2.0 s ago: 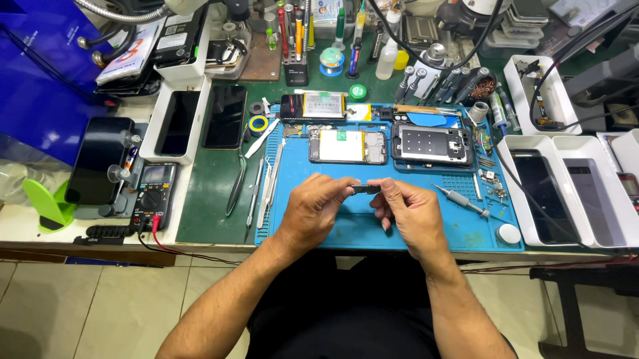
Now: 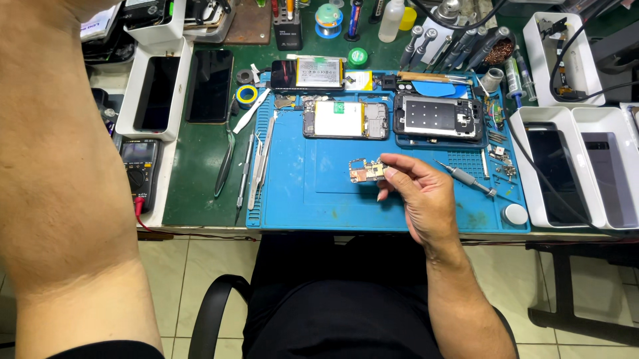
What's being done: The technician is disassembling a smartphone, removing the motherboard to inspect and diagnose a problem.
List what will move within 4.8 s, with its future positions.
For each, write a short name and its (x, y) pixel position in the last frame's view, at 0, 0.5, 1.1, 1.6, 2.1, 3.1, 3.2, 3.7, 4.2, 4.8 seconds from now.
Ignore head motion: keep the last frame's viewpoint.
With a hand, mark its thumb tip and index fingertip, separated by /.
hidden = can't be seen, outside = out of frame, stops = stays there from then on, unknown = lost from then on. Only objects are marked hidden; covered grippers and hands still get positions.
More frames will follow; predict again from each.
smartphone motherboard: (367, 171) (369, 171) (366, 175) (366, 176) (370, 177) (379, 178) (381, 179) (390, 182) (391, 183) (398, 187)
straight metal tweezers: (267, 146) (267, 146) (267, 146) (267, 146) (267, 146) (267, 146) (269, 147) (284, 153) (276, 165) (353, 225)
right hand: (385, 171)/(385, 156) (384, 175)/(389, 145) (386, 177)/(385, 156) (388, 178)/(383, 157) (378, 188)/(377, 152) (387, 179)/(381, 151) (389, 178)/(383, 150) (404, 171)/(380, 152) (403, 167)/(375, 158) (402, 167)/(372, 166)

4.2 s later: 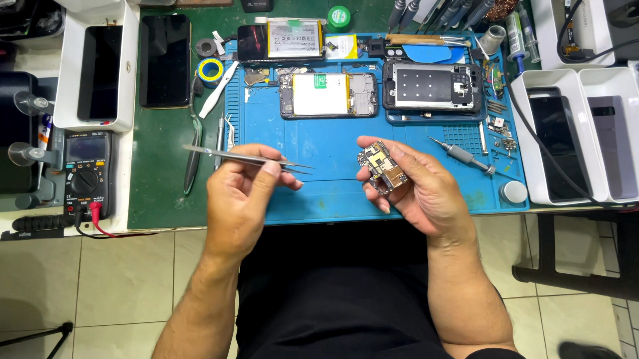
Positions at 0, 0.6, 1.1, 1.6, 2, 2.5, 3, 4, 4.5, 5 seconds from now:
smartphone motherboard: (382, 168) (390, 171) (392, 174) (393, 175) (393, 176) (397, 182) (397, 185) (399, 188) (390, 171) (392, 161)
straight metal tweezers: (248, 159) (343, 228) (354, 224) (351, 223) (351, 223) (342, 228) (343, 233) (315, 182) (315, 196) (336, 228)
left hand: (269, 159)/(278, 156) (368, 201)/(367, 188) (374, 199)/(374, 187) (373, 198)/(372, 186) (370, 197)/(372, 186) (363, 208)/(369, 197) (362, 212)/(371, 203) (341, 181)/(343, 170) (343, 186)/(346, 176) (356, 205)/(359, 196)
right hand: (395, 149)/(363, 139) (394, 149)/(360, 148) (395, 150)/(361, 150) (396, 152)/(362, 151) (395, 152)/(362, 153) (394, 156)/(365, 160) (395, 160)/(367, 166) (392, 162)/(368, 172) (435, 136)/(366, 160) (381, 173)/(371, 154)

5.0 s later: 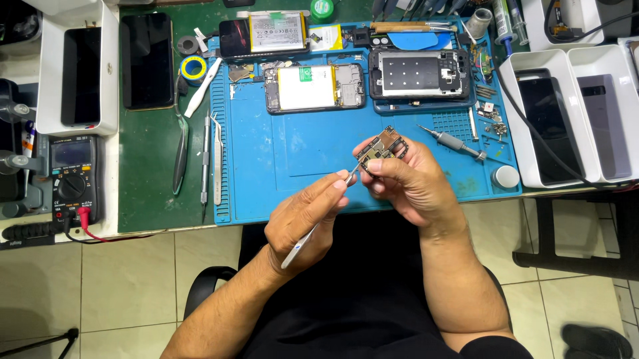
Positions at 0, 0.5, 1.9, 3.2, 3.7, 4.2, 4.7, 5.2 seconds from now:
smartphone motherboard: (380, 151) (382, 155) (348, 162) (342, 172) stops
straight metal tweezers: (318, 219) (313, 223) (244, 180) (245, 176) (249, 177) (249, 178) stops
left hand: (344, 196)/(345, 187) (342, 201)/(345, 192) (265, 166)/(268, 154) (273, 167)/(275, 158) (277, 168)/(276, 155) (280, 169)/(275, 153) stops
right hand: (369, 163)/(359, 145) (370, 173)/(361, 158) (350, 149)/(355, 128) (370, 135)/(367, 133) (518, 119)/(519, 116) (517, 127)/(535, 120) (528, 124)/(529, 123) (511, 139)/(506, 138)

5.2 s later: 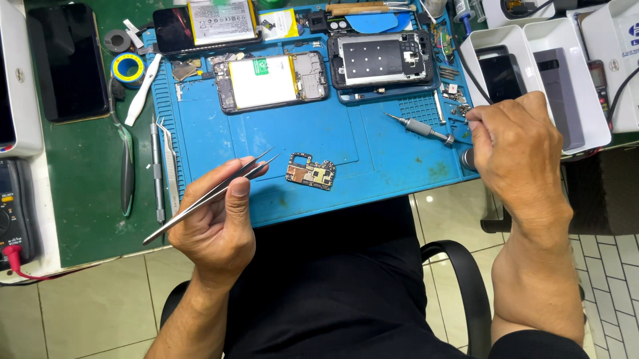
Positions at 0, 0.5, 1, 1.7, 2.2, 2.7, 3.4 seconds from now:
straight metal tweezers: (210, 197) (217, 201) (219, 206) (221, 208) (224, 208) (223, 206) (194, 131)
gray precision screwdriver: (420, 129) (420, 129) (393, 138) stops
left hand: (244, 181)/(236, 164) (249, 183)/(240, 167) (254, 186)/(242, 170) (253, 186)/(241, 170) (258, 187)/(247, 173) (257, 184)/(245, 167) (207, 154)/(199, 173)
right hand: (475, 122)/(471, 121) (437, 111)/(453, 112) (481, 112)/(489, 108) outside outside outside (385, 141)/(398, 114)

